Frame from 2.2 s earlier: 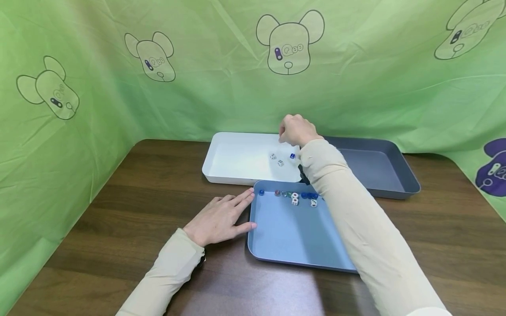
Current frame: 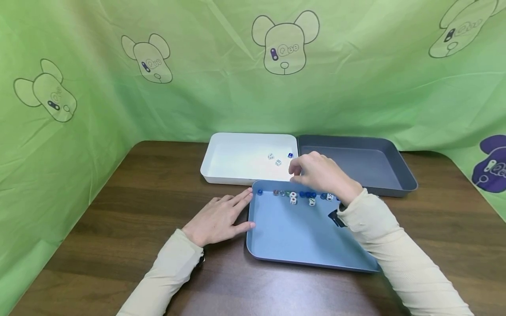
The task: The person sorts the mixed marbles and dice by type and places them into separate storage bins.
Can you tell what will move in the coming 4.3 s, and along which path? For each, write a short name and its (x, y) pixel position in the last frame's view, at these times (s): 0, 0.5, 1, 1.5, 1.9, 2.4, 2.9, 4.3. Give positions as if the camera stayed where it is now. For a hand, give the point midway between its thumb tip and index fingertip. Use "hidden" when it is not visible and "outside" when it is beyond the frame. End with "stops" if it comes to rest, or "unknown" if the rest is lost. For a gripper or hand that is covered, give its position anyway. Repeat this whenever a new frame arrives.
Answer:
white die: (293, 201) (293, 201) (293, 201) (292, 201) (292, 201) (290, 201) (291, 188) (282, 159)
right hand: (305, 178) (306, 190) (307, 198) (305, 202) (306, 204) (303, 201) (305, 189) (294, 162)

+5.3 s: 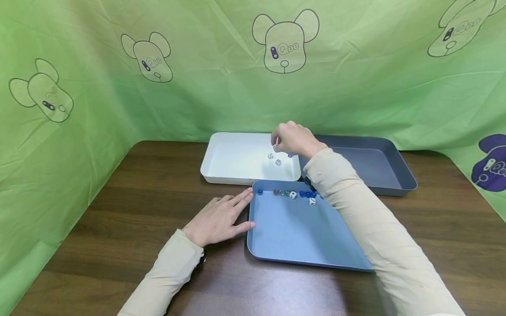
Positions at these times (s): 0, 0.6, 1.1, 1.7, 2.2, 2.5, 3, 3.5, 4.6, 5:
white die: (276, 144) (275, 140) hidden hidden (276, 155) stops
right hand: (288, 147) (287, 142) (289, 141) (291, 138) (292, 136) (292, 137) (290, 142) (293, 149) (302, 165) (308, 173)

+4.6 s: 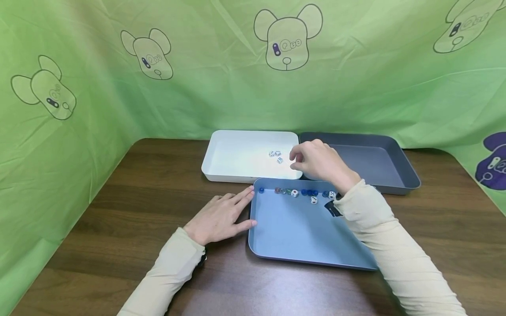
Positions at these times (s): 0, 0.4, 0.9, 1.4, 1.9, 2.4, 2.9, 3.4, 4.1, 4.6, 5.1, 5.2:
white die: (314, 200) (314, 200) (314, 200) (314, 200) (314, 200) (312, 200) (311, 199) (308, 188) (294, 174) (290, 160) (283, 149) (282, 147)
right hand: (305, 164) (311, 172) (315, 180) (319, 190) (323, 197) (324, 201) (324, 199) (321, 189) (307, 177) (303, 163) (296, 152) (296, 150)

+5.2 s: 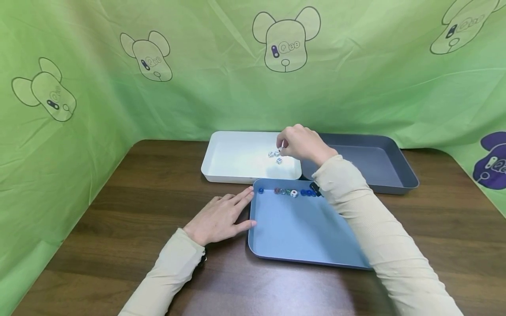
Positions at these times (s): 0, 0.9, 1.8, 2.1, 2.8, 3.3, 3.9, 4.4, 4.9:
right hand: (295, 150) (293, 139) (299, 144) (298, 144) (298, 145) (301, 152) (305, 158) (305, 169) (307, 175)

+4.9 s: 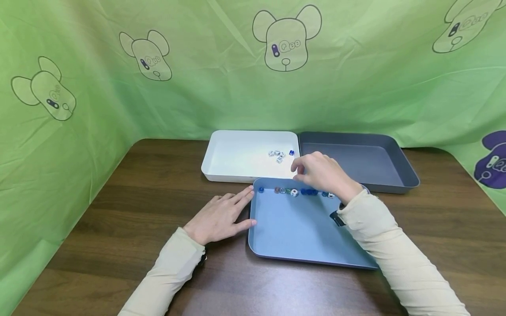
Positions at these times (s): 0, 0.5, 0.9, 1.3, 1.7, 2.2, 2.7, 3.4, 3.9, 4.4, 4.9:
white die: (294, 192) (294, 192) (294, 192) (294, 192) (292, 195) (292, 193) (294, 176) (292, 165) (288, 154) (284, 147) (279, 138)
right hand: (307, 175) (308, 182) (307, 187) (306, 192) (305, 196) (305, 194) (307, 177) (305, 165) (301, 155) (296, 149) (290, 143)

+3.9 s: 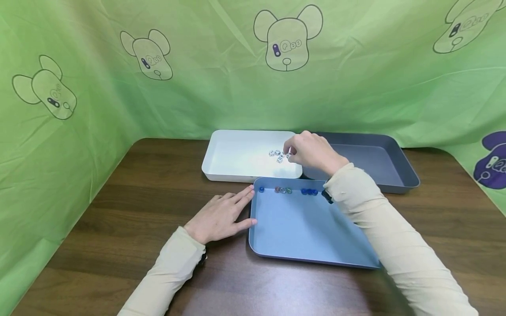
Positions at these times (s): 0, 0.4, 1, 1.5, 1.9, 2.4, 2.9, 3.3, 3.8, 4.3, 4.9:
white die: (289, 154) (284, 146) (280, 138) hidden hidden hidden (265, 156) stops
right hand: (301, 155) (297, 149) (291, 143) (294, 137) (292, 140) (288, 143) (289, 142) (290, 142) (295, 143) (303, 148) (310, 158)

